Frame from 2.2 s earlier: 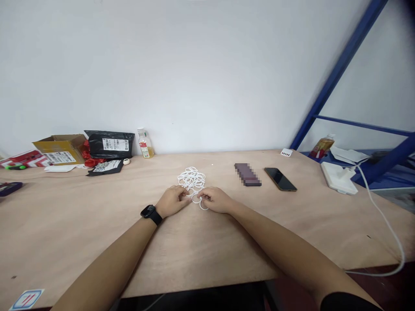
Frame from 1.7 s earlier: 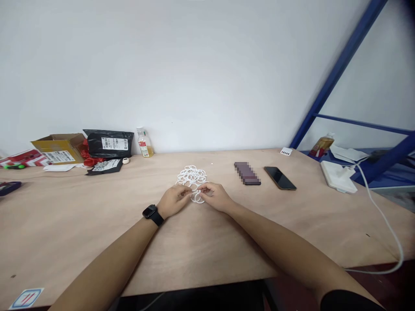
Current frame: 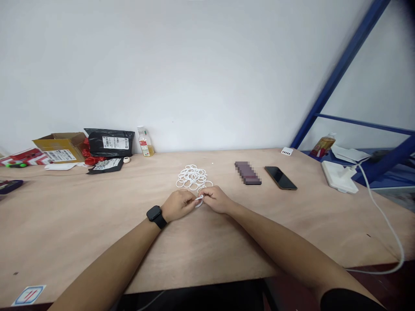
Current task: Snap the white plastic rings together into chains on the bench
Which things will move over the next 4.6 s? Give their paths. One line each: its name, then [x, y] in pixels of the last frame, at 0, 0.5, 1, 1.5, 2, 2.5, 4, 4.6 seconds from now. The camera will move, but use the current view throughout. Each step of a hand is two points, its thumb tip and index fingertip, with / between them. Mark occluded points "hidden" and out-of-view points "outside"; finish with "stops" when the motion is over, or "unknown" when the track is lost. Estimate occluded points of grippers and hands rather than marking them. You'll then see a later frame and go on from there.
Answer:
white plastic ring: [198, 202] [198, 202] [197, 209] [197, 211] [192, 217] stops
white plastic ring: hidden hidden [202, 191] [202, 191] [200, 194] [193, 197] [195, 198] [191, 210]
left hand: [199, 201]/[196, 205] [198, 201]/[194, 206] [198, 204]/[196, 209] [196, 206]/[199, 204] [195, 204]/[193, 207] [193, 192]/[194, 196] [198, 199]/[195, 200] [200, 208]/[196, 210]
right hand: [204, 198]/[200, 203] [204, 199]/[197, 203] [214, 188]/[205, 184] [208, 190]/[202, 187] [202, 200]/[200, 197] [197, 201]/[194, 204] [204, 196]/[196, 195] [209, 188]/[206, 188]

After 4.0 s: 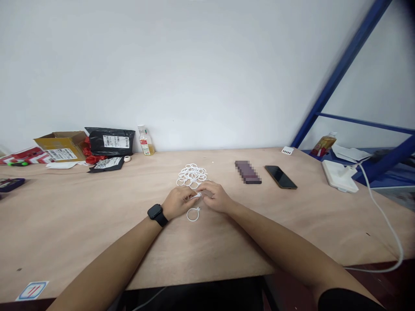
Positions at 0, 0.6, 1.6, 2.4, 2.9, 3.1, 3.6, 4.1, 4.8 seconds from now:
white plastic ring: [195, 196] [192, 209] [189, 210] [189, 210] hidden hidden hidden hidden hidden
white plastic ring: [209, 183] [209, 183] [193, 193] [185, 195] [195, 208] stops
white plastic ring: hidden hidden hidden hidden hidden [196, 185] [197, 190] [192, 192] [193, 193]
left hand: [198, 198]/[195, 199] [201, 206]/[196, 209] [191, 189]/[194, 186] [183, 190]/[190, 191] [193, 202]/[197, 203] [197, 202]/[192, 208] [192, 193]/[193, 193] [190, 188]/[193, 185] [189, 195]/[195, 193]
right hand: [204, 194]/[197, 193] [209, 187]/[207, 187] [195, 197]/[197, 201] [198, 200]/[192, 200] [205, 189]/[198, 182] [204, 190]/[200, 186] [202, 192]/[199, 193] [196, 195]/[194, 195] [195, 198]/[196, 199]

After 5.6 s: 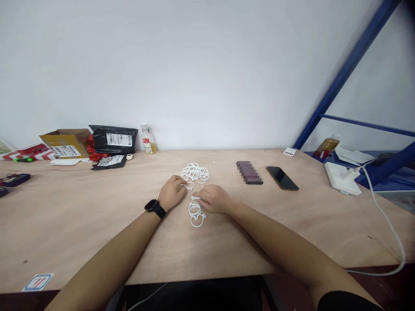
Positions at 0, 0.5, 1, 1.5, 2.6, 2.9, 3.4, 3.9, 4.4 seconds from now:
white plastic ring: [189, 185] [192, 183] [197, 190] [196, 191] [196, 192] [198, 195] [200, 193] [201, 202] [206, 204]
white plastic ring: hidden hidden hidden hidden hidden hidden [180, 180] [182, 181] [196, 186]
left hand: [182, 187]/[188, 183] [188, 186]/[191, 185] [195, 191]/[197, 190] [196, 192]/[197, 185] [194, 195]/[198, 190] [196, 196]/[198, 192] [196, 193]/[199, 188] [183, 186]/[183, 184] [193, 186]/[194, 188]
right hand: [198, 200]/[194, 197] [202, 191]/[196, 185] [201, 190]/[197, 188] [200, 191]/[195, 190] [198, 194]/[197, 195] [200, 195]/[201, 198] [201, 192]/[198, 192] [203, 195]/[199, 197] [202, 188]/[197, 181]

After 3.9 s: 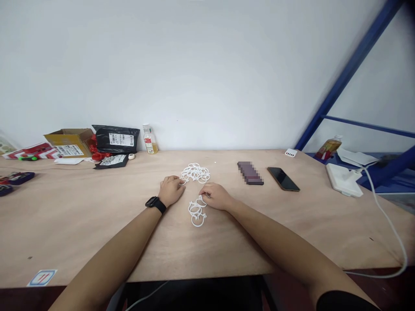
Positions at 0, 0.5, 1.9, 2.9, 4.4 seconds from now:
white plastic ring: [183, 181] [197, 186] [197, 193] [194, 200] hidden
white plastic ring: hidden hidden [203, 179] [198, 184] [194, 198]
left hand: [184, 186]/[184, 184] [194, 185]/[195, 187] [198, 191]/[197, 192] [194, 184]/[196, 184] [190, 193]/[198, 192]
right hand: [204, 195]/[199, 196] [203, 188]/[198, 181] [210, 182]/[202, 175] [205, 185]/[198, 181] [207, 187]/[204, 184]

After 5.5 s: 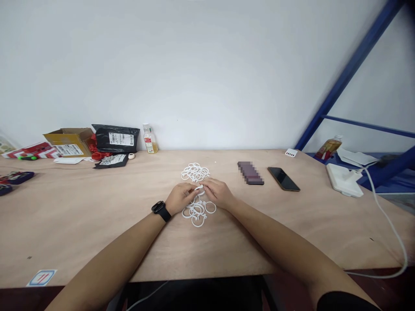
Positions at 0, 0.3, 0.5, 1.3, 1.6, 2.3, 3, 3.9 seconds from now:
white plastic ring: [200, 190] [198, 194] [198, 193] [201, 193] [202, 194] [197, 201] [196, 201] hidden
white plastic ring: hidden hidden hidden hidden hidden [197, 179] [198, 182] [198, 191]
left hand: [199, 190]/[200, 192] [197, 190]/[199, 191] [196, 190]/[199, 191] [201, 194]/[201, 196] [202, 196]/[202, 198] [203, 198]/[200, 202] [194, 187]/[195, 181] [199, 192]/[201, 187]
right hand: [204, 188]/[197, 184] [201, 193]/[196, 188] [200, 194]/[198, 191] [205, 193]/[202, 193] [206, 193]/[203, 194] [204, 186]/[194, 177] [204, 184]/[198, 179] [201, 191]/[199, 192]

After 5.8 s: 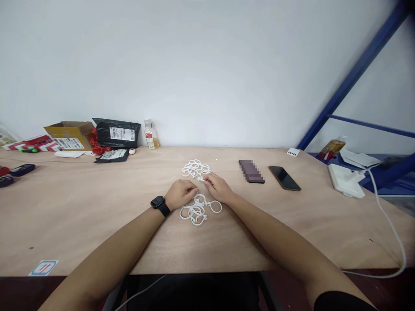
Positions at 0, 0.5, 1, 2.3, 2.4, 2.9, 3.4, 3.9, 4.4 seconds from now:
white plastic ring: [202, 179] [198, 184] [196, 188] [197, 185] [194, 184] [191, 183] [192, 186] [193, 184] [190, 179]
white plastic ring: hidden hidden hidden hidden hidden [203, 176] [205, 180] [208, 186] [209, 178]
left hand: [198, 189]/[197, 193] [195, 185]/[199, 182] [192, 188]/[196, 187] [196, 186]/[198, 184] [195, 186]/[199, 179] [190, 184]/[194, 182] [188, 186]/[193, 187] [192, 183]/[196, 178] [190, 179]/[191, 174]
right hand: [205, 181]/[203, 182] [203, 183]/[199, 184] [198, 189]/[196, 189] [202, 184]/[198, 180] [203, 183]/[200, 173] [208, 182]/[206, 180] [205, 181]/[204, 182] [209, 183]/[205, 182] [210, 177]/[205, 174]

